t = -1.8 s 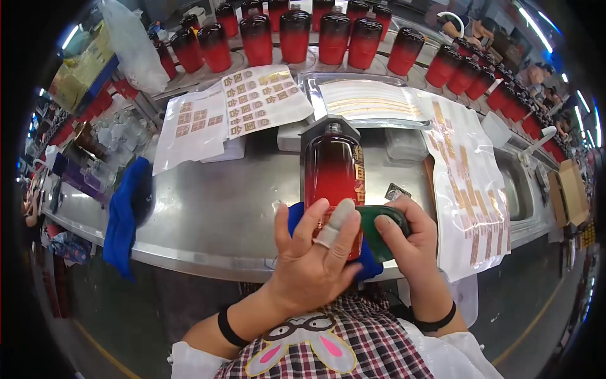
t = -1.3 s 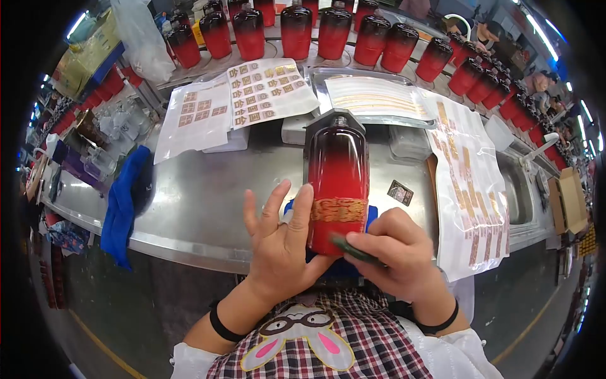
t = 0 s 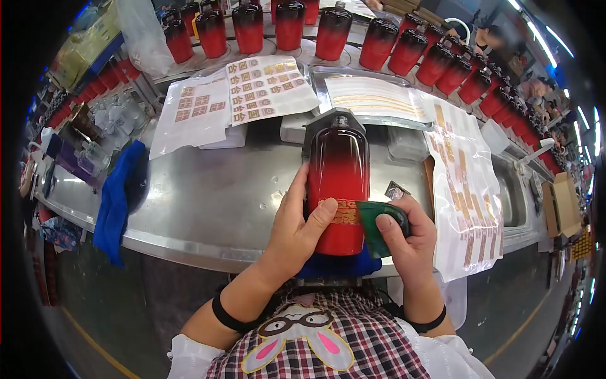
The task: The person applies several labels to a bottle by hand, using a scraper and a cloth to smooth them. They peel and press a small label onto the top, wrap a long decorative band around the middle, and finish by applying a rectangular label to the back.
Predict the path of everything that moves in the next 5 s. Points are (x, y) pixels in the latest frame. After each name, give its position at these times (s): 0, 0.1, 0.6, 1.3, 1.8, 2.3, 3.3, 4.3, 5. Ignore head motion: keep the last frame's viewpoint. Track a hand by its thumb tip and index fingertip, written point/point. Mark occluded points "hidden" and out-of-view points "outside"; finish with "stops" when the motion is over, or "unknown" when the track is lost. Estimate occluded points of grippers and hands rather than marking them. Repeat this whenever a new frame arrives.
green plastic scraper: (381, 224) (380, 224) (387, 224) (392, 225) (391, 228) (391, 229) (393, 229) (376, 224) (379, 224)
left hand: (332, 199)/(311, 167) (332, 199)/(313, 167) (310, 198)/(317, 164) (313, 202)/(317, 178) (316, 211)/(314, 200) (310, 206)/(308, 200) (335, 211)/(331, 196) (331, 203)/(331, 183) (324, 201)/(324, 183)
right hand: (378, 218)/(381, 213) (377, 217)/(381, 212) (385, 219)/(388, 215) (392, 221)/(394, 216) (390, 224)/(394, 218) (391, 226)/(395, 221) (391, 226)/(395, 220) (371, 244)/(354, 216) (372, 243)/(358, 211)

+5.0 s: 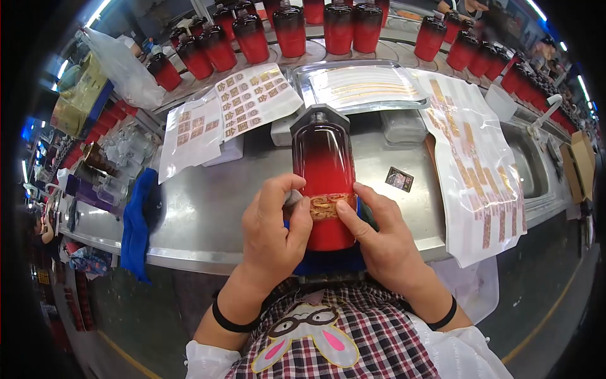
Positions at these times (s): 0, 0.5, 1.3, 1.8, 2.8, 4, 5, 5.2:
left hand: (301, 199)/(297, 182) (299, 199)/(294, 184) (298, 204)/(293, 188) (299, 202)/(291, 186) (303, 202)/(298, 176) (356, 255)/(328, 199) (333, 249)/(292, 194) (334, 247)/(290, 191)
right hand: (366, 235)/(339, 204) (365, 232)/(337, 199) (367, 233)/(343, 198) (367, 233)/(342, 197) (363, 215)/(367, 198) (367, 210)/(373, 198) (359, 238)/(361, 218) (351, 236)/(351, 217)

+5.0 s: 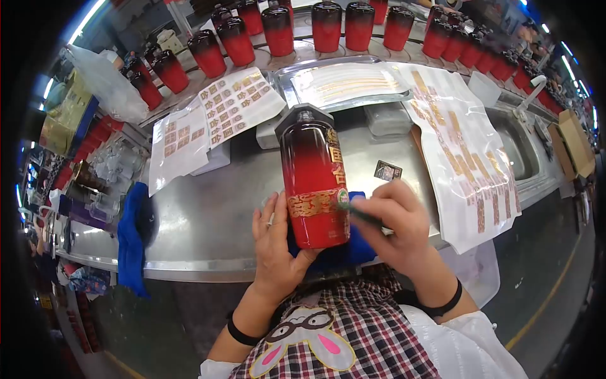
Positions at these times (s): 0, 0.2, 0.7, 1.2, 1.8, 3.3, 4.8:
green plastic scraper: (365, 216) (360, 210) (358, 200) (361, 199) (368, 214) (364, 235) (362, 234)
left hand: (327, 246)/(281, 195) (327, 244)/(279, 192) (333, 246)/(306, 200) (321, 246)/(273, 196) (316, 251)/(276, 197) (303, 240)/(283, 183) (306, 238)/(284, 178)
right hand: (351, 233)/(351, 212) (344, 232)/(342, 212) (350, 201)/(354, 189) (356, 193)/(357, 185) (359, 220)/(364, 205) (358, 241)/(360, 225) (358, 238)/(359, 224)

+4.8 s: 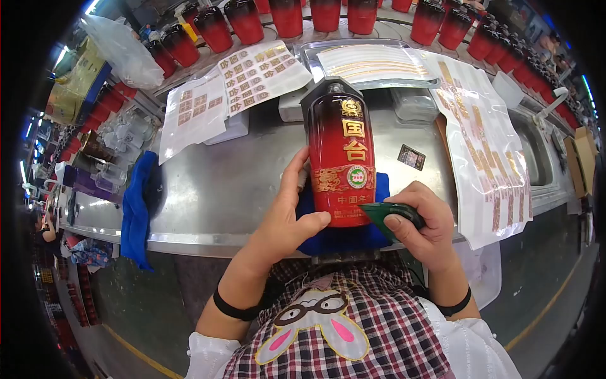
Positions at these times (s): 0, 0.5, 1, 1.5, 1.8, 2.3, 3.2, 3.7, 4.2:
green plastic scraper: (389, 216) (389, 216) (389, 216) (396, 218) (375, 233) (368, 228) (378, 223) (385, 217) (382, 216)
left hand: (330, 216)/(308, 151) (328, 211)/(308, 148) (330, 208)/(309, 147) (344, 207)/(308, 145) (343, 211)/(308, 145) (341, 210)/(309, 144) (329, 213)/(304, 150) (343, 208)/(309, 153) (334, 239)/(347, 220)
right hand: (385, 220)/(387, 205) (384, 218)/(386, 203) (385, 218)/(387, 203) (395, 215)/(400, 202) (383, 247)/(378, 225) (376, 251)/(368, 232) (376, 230)/(377, 211) (383, 217)/(384, 203) (382, 215)/(383, 204)

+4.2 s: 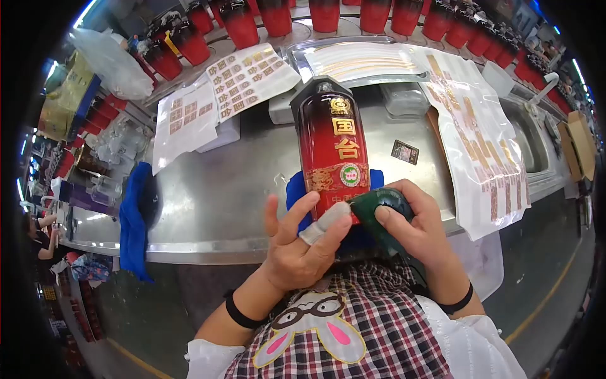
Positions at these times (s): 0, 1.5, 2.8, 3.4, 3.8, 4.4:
green plastic scraper: (379, 212) hidden hidden hidden (448, 171) hidden
thin gold strip label: hidden hidden hidden hidden (401, 207) (346, 221)
left hand: (331, 239)/(343, 219) (340, 227)/(297, 176) (328, 231)/(298, 177) (330, 223)/(303, 176) (348, 238)/(316, 176) (321, 222)/(309, 222)
right hand: (378, 212)/(378, 201) (442, 102)/(426, 91) (336, 33)/(338, 33) (433, 95)/(441, 92) (420, 214)/(426, 210) (374, 221)/(380, 214)

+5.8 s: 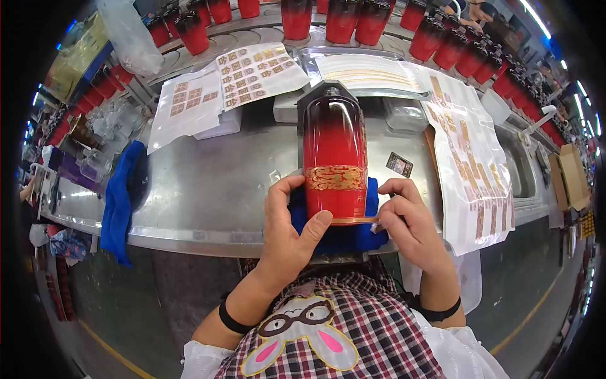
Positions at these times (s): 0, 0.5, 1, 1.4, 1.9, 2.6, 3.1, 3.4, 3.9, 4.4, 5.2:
green plastic scraper: hidden (382, 218) (381, 218) (380, 217) (396, 215) (414, 217) (419, 217) (418, 216) (415, 216) hidden hidden
thin gold strip label: (353, 221) (339, 222) (337, 222) (335, 221) (354, 222) (372, 221) (371, 220) (370, 220) (367, 220) (372, 219) (373, 220)
right hand: (382, 217)/(382, 223) (348, 225)/(371, 218) (347, 224)/(373, 219) (348, 223)/(372, 216) (369, 238)/(381, 223) (394, 230)/(396, 231) (399, 226)/(396, 227) (398, 226)/(395, 224) (396, 223)/(395, 225) (389, 223)/(388, 222) (391, 223)/(392, 223)

